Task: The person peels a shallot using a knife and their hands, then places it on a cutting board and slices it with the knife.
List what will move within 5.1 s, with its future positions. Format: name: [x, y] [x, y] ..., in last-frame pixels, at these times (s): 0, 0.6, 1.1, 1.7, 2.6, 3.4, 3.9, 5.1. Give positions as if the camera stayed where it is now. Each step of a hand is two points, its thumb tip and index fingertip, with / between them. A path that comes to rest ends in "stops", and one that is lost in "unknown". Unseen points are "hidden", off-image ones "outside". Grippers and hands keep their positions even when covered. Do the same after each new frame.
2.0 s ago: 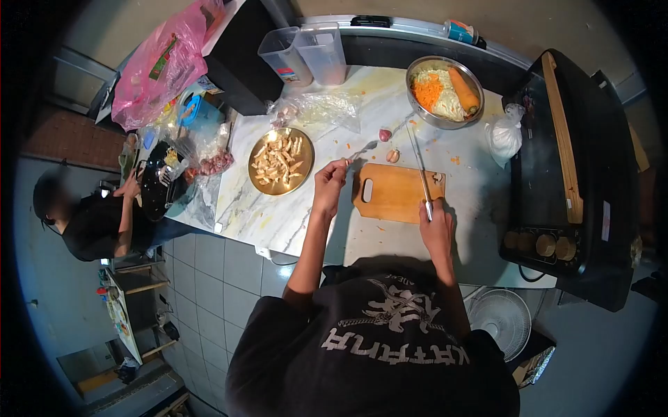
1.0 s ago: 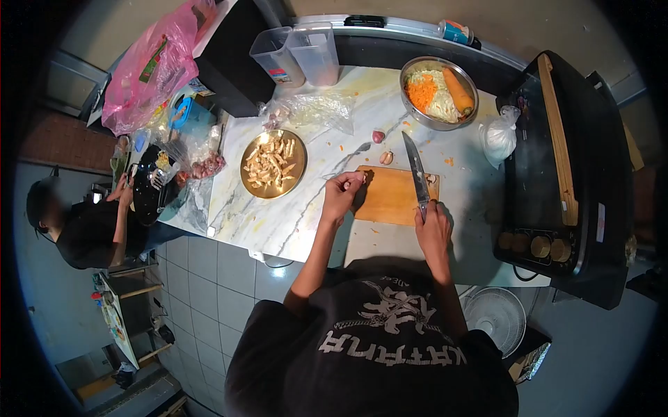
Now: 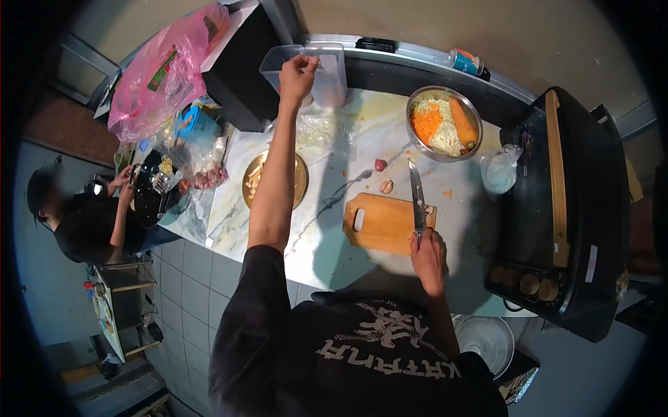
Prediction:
large kitchen knife: [417, 202] [418, 198] [418, 196] [417, 194] [422, 206] [412, 203] [407, 196] [351, 200]
clear plastic container with vegetable scraps: [324, 77] [338, 88] [343, 175] [344, 158] stops
left hand: [317, 58]/[315, 61] [322, 78]/[322, 74] [323, 180]/[323, 178] [336, 171]/[338, 161] [392, 234]/[399, 214] [400, 230]/[400, 213] [394, 225]/[397, 209] [374, 227]/[379, 213]
right hand: [415, 236]/[424, 238] [416, 233]/[424, 235] [415, 233]/[424, 235] [414, 232]/[425, 234] [421, 238]/[427, 236] [424, 245]/[409, 239] [414, 242]/[401, 233] [382, 248]/[393, 216]

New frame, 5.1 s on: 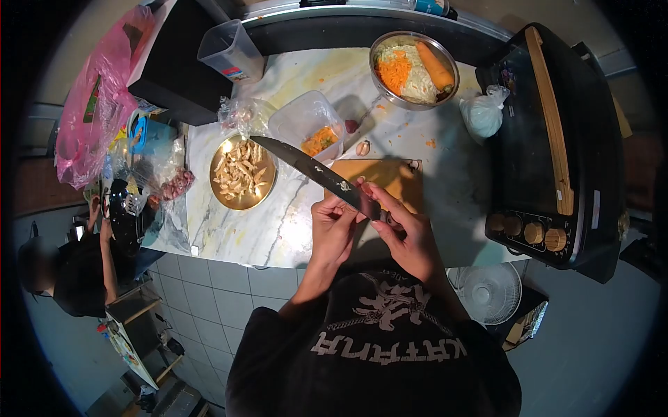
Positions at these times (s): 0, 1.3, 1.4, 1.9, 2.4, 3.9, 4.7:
large kitchen knife: [326, 178] [313, 186] [312, 187] [301, 178] [293, 141] [271, 133] [261, 150]
small purple shallot: hidden hidden hidden hidden [323, 186] [309, 173] hidden
left hand: [358, 202]/[361, 185] [355, 211]/[357, 200] [353, 211]/[356, 200] [341, 203]/[346, 190] [312, 188]/[320, 170] [300, 169]/[300, 152] [303, 174]/[300, 164]
right hand: [373, 224]/[377, 187] [368, 236]/[370, 194] [368, 236]/[369, 196] [364, 223]/[357, 190] [354, 184]/[339, 166] [322, 184]/[319, 153] [319, 196]/[312, 153]

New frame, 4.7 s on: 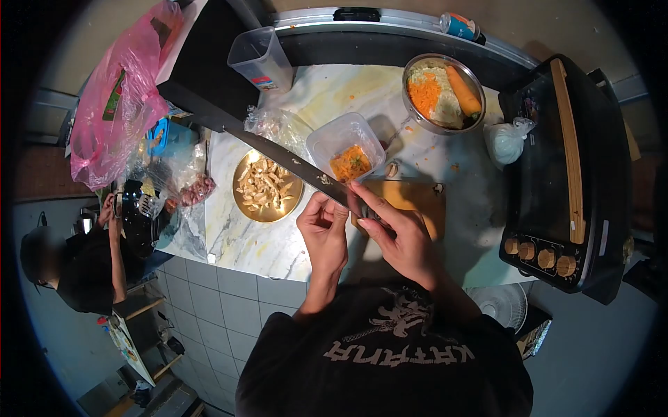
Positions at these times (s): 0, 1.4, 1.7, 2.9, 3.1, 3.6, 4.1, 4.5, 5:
large kitchen knife: [308, 173] [308, 175] [310, 171] [308, 180] [316, 180] [325, 168] [324, 168] [335, 157] [341, 165]
small purple shallot: hidden hidden hidden hidden [351, 213] [355, 208] [355, 200] [358, 197] [365, 194]
left hand: [345, 199]/[342, 188] [349, 199]/[345, 185] [351, 201]/[347, 183] [352, 208]/[345, 192] [356, 209]/[351, 194] [345, 213]/[348, 196] [344, 204]/[344, 185] [349, 200]/[348, 182] [355, 199]/[354, 180]
right hand: [363, 223]/[361, 181] [367, 223]/[362, 182] [368, 222]/[363, 182] [374, 228]/[366, 191] [382, 230]/[374, 197] [390, 228]/[367, 209] [384, 229]/[371, 197] [388, 220]/[371, 196] [392, 223]/[379, 194]

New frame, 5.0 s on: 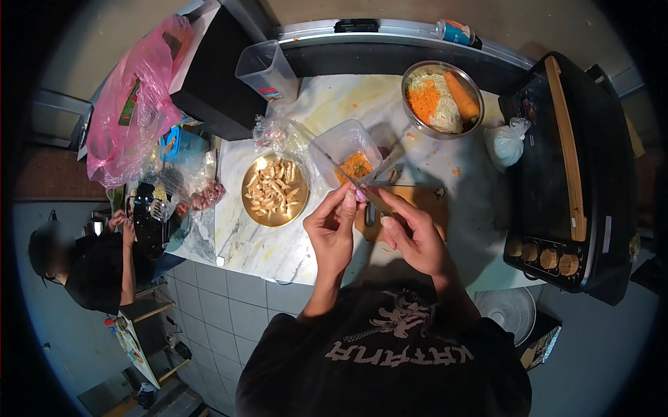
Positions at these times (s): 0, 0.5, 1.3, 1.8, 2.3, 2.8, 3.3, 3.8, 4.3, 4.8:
large kitchen knife: [337, 167] [322, 172] [320, 179] [326, 163] [332, 151] [334, 156] [328, 139] [311, 151] [328, 144] [334, 138]
small purple shallot: [361, 195] [358, 207] [362, 192] [363, 203] [356, 192] [356, 190] [353, 175] [341, 169] [346, 174] [334, 176]
left hand: [352, 199]/[351, 181] [356, 208]/[353, 190] [355, 206]/[353, 190] [356, 204]/[354, 189] [346, 197]/[348, 180] [349, 193]/[350, 175] [349, 181]/[343, 162] [341, 177]/[333, 159] [341, 180]/[338, 161] [330, 178]/[329, 161]
right hand: [386, 221]/[374, 194] [383, 227]/[375, 194] [380, 233]/[370, 191] [381, 225]/[370, 191] [386, 219]/[373, 187] [379, 216]/[367, 184] [371, 196]/[360, 166] [366, 205]/[353, 167] [372, 197]/[357, 168] [377, 190]/[359, 170]

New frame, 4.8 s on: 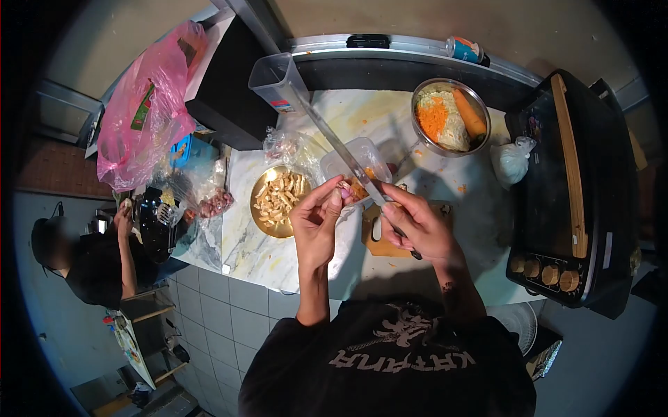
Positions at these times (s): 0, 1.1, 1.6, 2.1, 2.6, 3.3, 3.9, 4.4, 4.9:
large kitchen knife: [347, 156] [336, 155] [335, 154] [347, 150] [344, 147] [349, 150] [345, 152] [325, 163] [329, 157]
small purple shallot: [345, 193] [347, 190] [346, 189] [336, 189] [323, 182] [332, 179] [334, 183] [340, 188] [349, 185]
left hand: [341, 195]/[341, 179] [342, 191]/[344, 175] [337, 191]/[342, 175] [328, 193]/[331, 179] [312, 187]/[316, 172] [321, 185]/[325, 171] [327, 187]/[332, 174] [329, 183]/[332, 187] [339, 187]/[341, 182]
right hand: [387, 209]/[370, 189] [375, 206]/[361, 184] [376, 205]/[363, 182] [380, 201]/[365, 181] [373, 197]/[365, 180] [378, 190]/[366, 179] [376, 195]/[368, 175] [373, 208]/[368, 182] [371, 211]/[362, 183]

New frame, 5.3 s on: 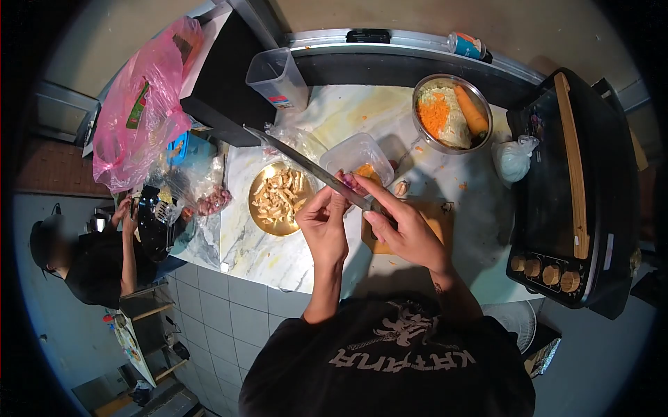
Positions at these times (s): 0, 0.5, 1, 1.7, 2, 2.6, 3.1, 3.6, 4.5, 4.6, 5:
large kitchen knife: [318, 172] [318, 168] [315, 162] [316, 163] [319, 161] [313, 188] [311, 173] [313, 172] [315, 175] [315, 175] [319, 163]
small purple shallot: [349, 181] [349, 185] [348, 184] [351, 186] [351, 192] [352, 189] [353, 188] [353, 189] [355, 184] [355, 184] [354, 195]
left hand: [341, 189]/[341, 173] [339, 192]/[338, 178] [339, 189]/[339, 176] [340, 191]/[341, 180] [340, 192]/[342, 180] [343, 192]/[347, 186] stops

